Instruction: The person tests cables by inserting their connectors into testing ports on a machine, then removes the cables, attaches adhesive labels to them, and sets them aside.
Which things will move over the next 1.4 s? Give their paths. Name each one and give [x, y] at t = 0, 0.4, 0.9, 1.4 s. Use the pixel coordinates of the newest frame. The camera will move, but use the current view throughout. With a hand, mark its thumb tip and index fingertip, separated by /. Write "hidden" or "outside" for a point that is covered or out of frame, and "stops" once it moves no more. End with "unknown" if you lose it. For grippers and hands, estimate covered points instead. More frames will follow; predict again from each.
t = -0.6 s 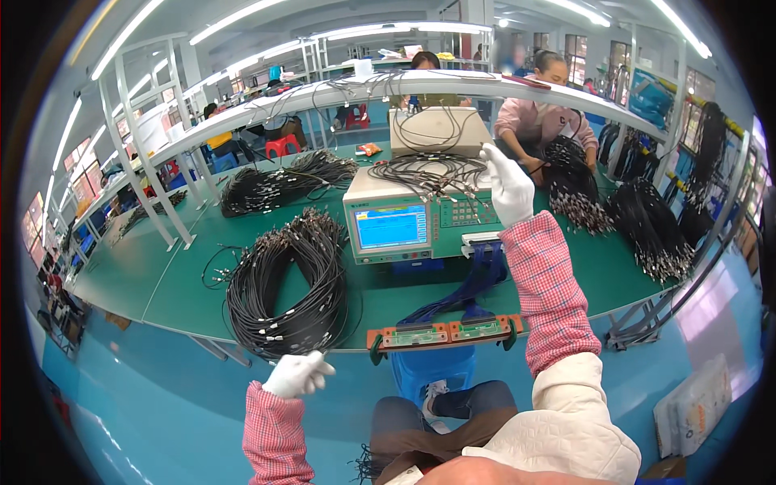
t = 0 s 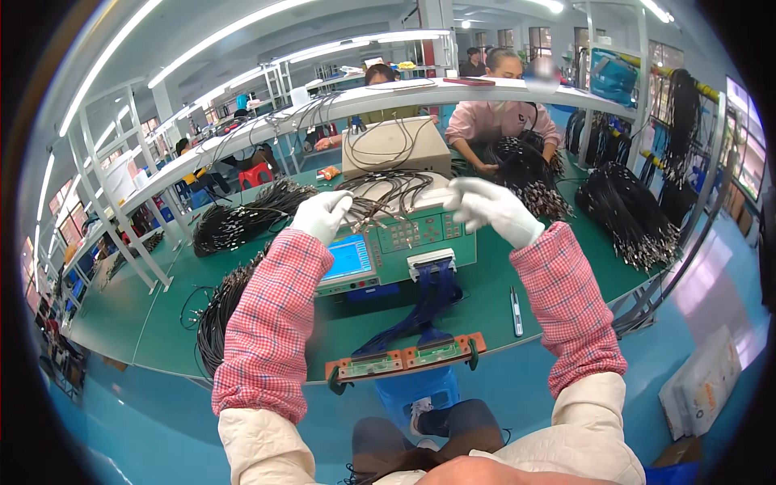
bundle of black cables: [415, 462] [415, 462] [415, 462] [438, 476]
left hand: [348, 203]/[346, 196] [315, 198]/[317, 202] [381, 449]/[370, 413] [409, 482]/[407, 474]
right hand: [469, 198]/[454, 188] [486, 177]/[483, 178] [526, 244]/[518, 233] [469, 484]/[473, 458]

